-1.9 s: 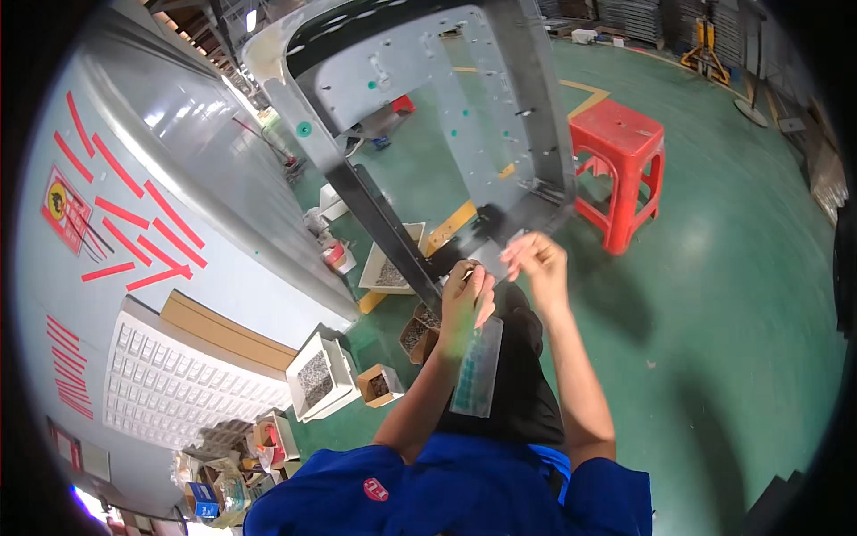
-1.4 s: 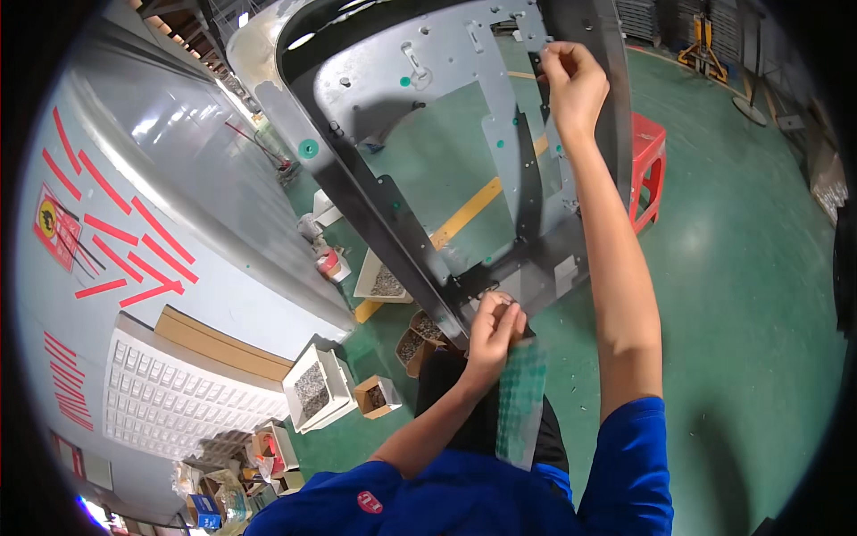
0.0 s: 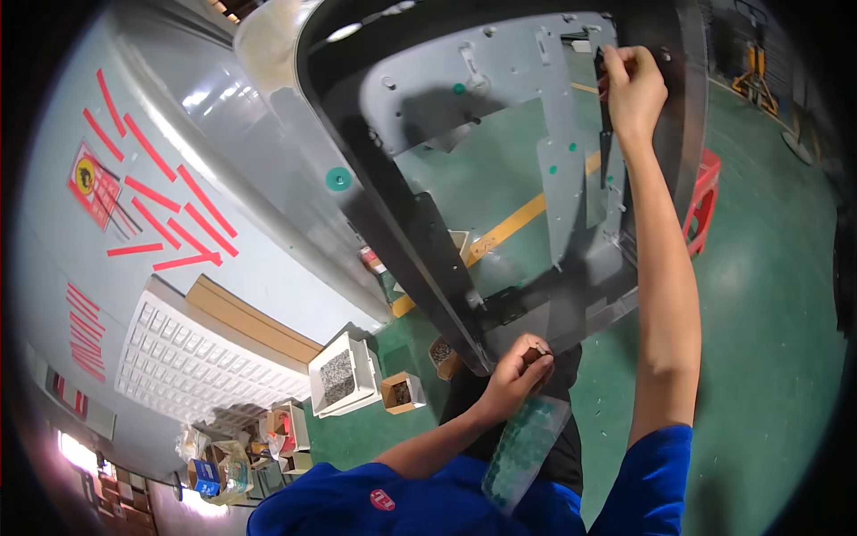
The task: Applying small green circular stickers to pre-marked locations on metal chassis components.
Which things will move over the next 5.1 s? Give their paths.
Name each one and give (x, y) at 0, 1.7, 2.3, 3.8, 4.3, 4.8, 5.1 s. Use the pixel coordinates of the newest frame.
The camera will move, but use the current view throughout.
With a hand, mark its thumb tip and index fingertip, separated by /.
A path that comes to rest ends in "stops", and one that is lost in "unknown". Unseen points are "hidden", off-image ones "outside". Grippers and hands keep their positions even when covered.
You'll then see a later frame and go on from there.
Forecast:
clear sheet of green dot stickers: (525, 450) (518, 507) (478, 511) (523, 470) (484, 449) (479, 416) (483, 419)
gray metal chassis: (482, 167) (647, 233) (745, 311) (788, 459) stops
left hand: (548, 359)/(545, 357) (592, 497)/(602, 495) (549, 527)/(554, 522) (559, 409)/(558, 408) (512, 379)/(516, 381) (494, 343)/(498, 355) (502, 348)/(507, 360)
right hand: (602, 50)/(609, 63) (600, 458)/(641, 416) (700, 493)/(704, 495) (592, 425)/(595, 412) (527, 379)/(512, 363) (540, 235)/(544, 234) (579, 113)/(580, 112)

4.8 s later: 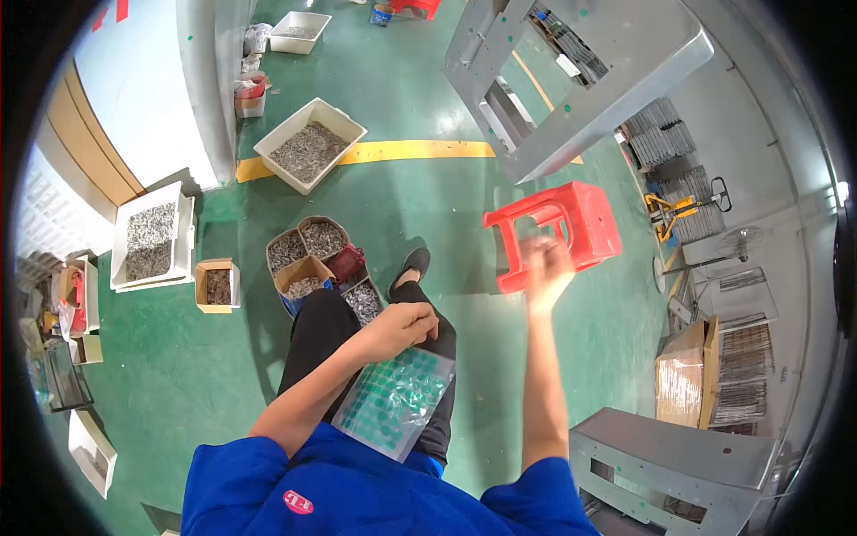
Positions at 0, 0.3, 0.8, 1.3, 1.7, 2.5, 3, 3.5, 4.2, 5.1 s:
clear sheet of green dot stickers: (394, 401) (394, 402) (401, 396) (396, 341) (377, 343) (367, 287) (385, 302) (382, 313) (436, 283) (413, 339)
gray metal chassis: (569, 74) (569, 74) (597, 141) (546, 115) (509, 108) (493, 98) (538, 103) (605, 129) (599, 155) (634, 193)
left hand: (434, 324)/(429, 336) (434, 328)/(432, 341) (432, 313)/(438, 320) (419, 234)/(414, 227) (391, 226)/(388, 210) (388, 197)/(366, 204) (401, 212)/(380, 217) (427, 217)/(407, 216) (444, 222)/(426, 223) (461, 259)/(454, 244)
right hand: (535, 244)/(535, 245) (618, 174)/(616, 171) (598, 202)/(593, 197) (472, 240)/(484, 234) (409, 252)/(420, 252) (407, 298)/(416, 289) (431, 290)/(443, 283) (430, 295)/(441, 289) (404, 306)/(417, 297) (479, 263)/(499, 257)

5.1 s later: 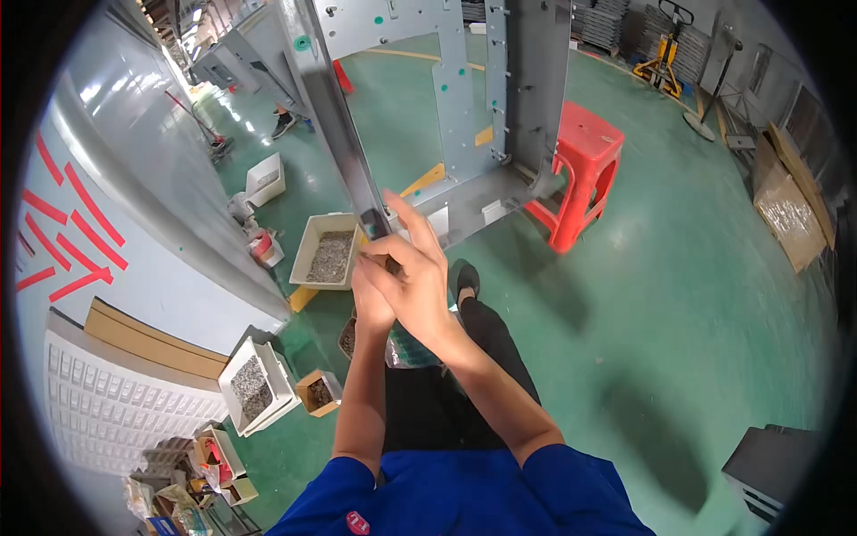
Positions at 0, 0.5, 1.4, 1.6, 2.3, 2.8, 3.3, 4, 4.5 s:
clear sheet of green dot stickers: (412, 343) (448, 342) (442, 397) (439, 404) (433, 414) (436, 413) (445, 389) (453, 400) (443, 382)
gray metal chassis: (431, 107) (468, 102) (490, 118) (495, 124) (549, 129) (587, 131) (698, 197) (737, 284) (737, 284)
left hand: (405, 262)/(397, 255) (430, 272)/(422, 255) (445, 318)/(436, 316) (440, 320)/(433, 317) (444, 335)/(441, 332) (450, 331)/(447, 335) (452, 306)/(446, 308) (435, 312)/(442, 319) (413, 302)/(424, 308)
right hand: (367, 261)/(371, 248) (389, 263)/(396, 252) (430, 304)/(441, 292) (425, 312)/(435, 298) (470, 338)/(478, 326) (494, 353)/(510, 344) (631, 414)/(637, 415) (647, 424)/(645, 423) (535, 399)/(535, 397)

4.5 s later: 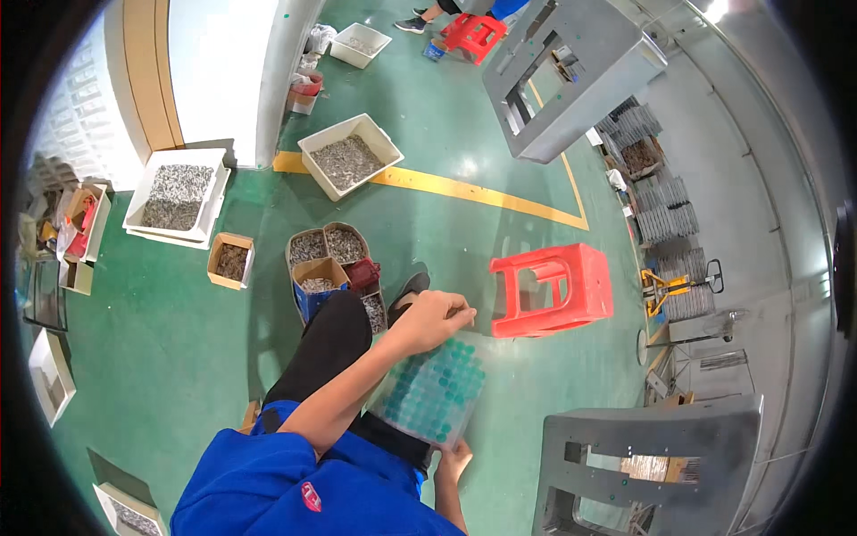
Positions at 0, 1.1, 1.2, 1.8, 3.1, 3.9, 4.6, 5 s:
clear sheet of green dot stickers: (433, 389) (438, 320) (439, 315) (527, 185) (508, 210) (521, 228) (493, 211) (529, 226)
gray metal chassis: (569, 74) (569, 74) (569, 74) (599, 112) (608, 168) (613, 171) (616, 189) (620, 198)
left hand: (471, 313)/(465, 320) (459, 239)/(466, 238) (462, 233)/(469, 230) (533, 131)/(542, 100) (537, 172)/(571, 139) (547, 187)/(576, 150) (514, 171)/(540, 138) (545, 183)/(587, 155)
right hand: (441, 437)/(440, 434) (586, 237)/(574, 236) (595, 229)/(584, 229) (649, 179)/(641, 179) (643, 198)/(638, 206) (647, 209)/(641, 216) (652, 228)/(645, 232) (650, 231)/(644, 239)

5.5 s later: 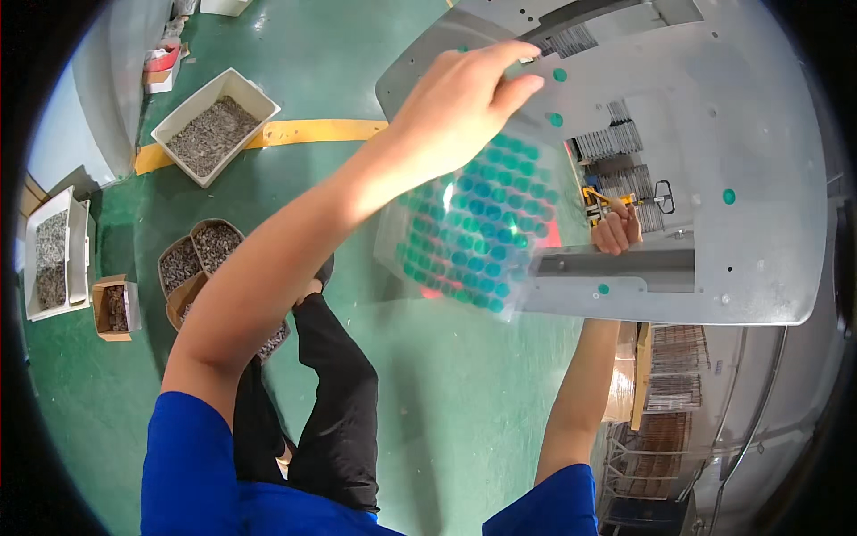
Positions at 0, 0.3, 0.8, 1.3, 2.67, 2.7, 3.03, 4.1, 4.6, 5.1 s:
clear sheet of green dot stickers: (471, 221) (476, 220) (444, 288) (458, 364) (423, 375) (419, 391) outside outside (412, 535) (398, 519)
gray metal chassis: (609, 161) (612, 188) (627, 226) (594, 237) (588, 305) (593, 312) (606, 320) (595, 448) (550, 437) (573, 389)
left hand: (535, 89)/(530, 56) (568, 113)/(518, 104) (540, 197)/(532, 159) (557, 253)/(516, 211) (524, 271)/(549, 204) (514, 283)/(544, 212) outside (434, 491)/(451, 458) (452, 473)/(475, 450) (427, 455)/(459, 425)
right hand: (634, 210)/(627, 221) (636, 219)/(628, 231) (637, 248)/(627, 250) (637, 249)/(627, 266) (638, 296)/(628, 311) (639, 305)/(629, 318) (630, 369)/(620, 348) (564, 532)/(557, 526) outside (415, 529)/(426, 524)

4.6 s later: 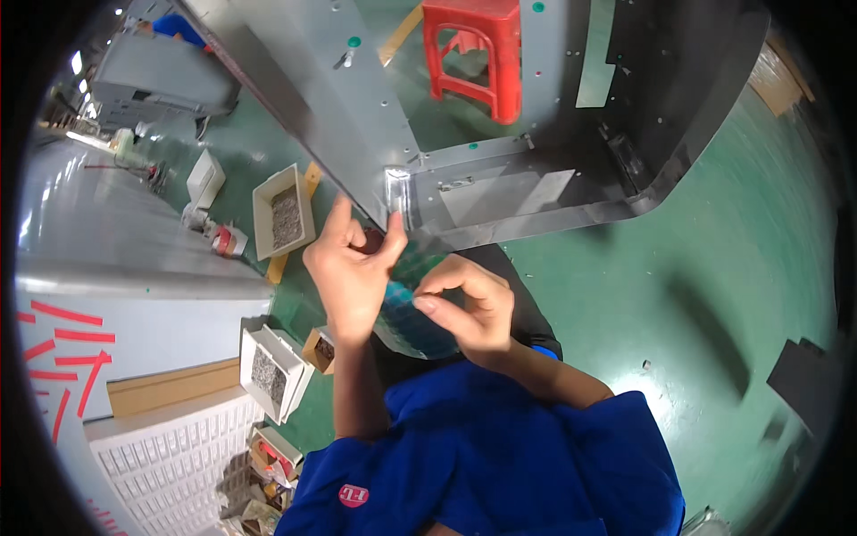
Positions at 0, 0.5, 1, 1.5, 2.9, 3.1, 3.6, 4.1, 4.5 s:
clear sheet of green dot stickers: (418, 308) (388, 294) (396, 293) (433, 296) (484, 296) (508, 322) (540, 310) (537, 332) (554, 308)
gray metal chassis: (495, 107) (414, 64) (419, 40) (489, 9) (624, 57) (656, 60) (678, 50) (762, 99) (704, 84)
left hand: (393, 220)/(366, 187) (343, 220)/(307, 187) (354, 228)/(308, 195) (393, 223)/(358, 187) (468, 210)/(419, 145) (500, 213)/(430, 151) (533, 225)/(474, 159) (529, 235)/(510, 182) (552, 220)/(518, 160)
right hand: (418, 301)/(424, 294) (416, 299)/(412, 286) (395, 16)/outside outside outside/(643, 4) (481, 266)/(485, 255) (518, 250)/(517, 254) (509, 270)/(512, 259) (764, 322)/(768, 320)

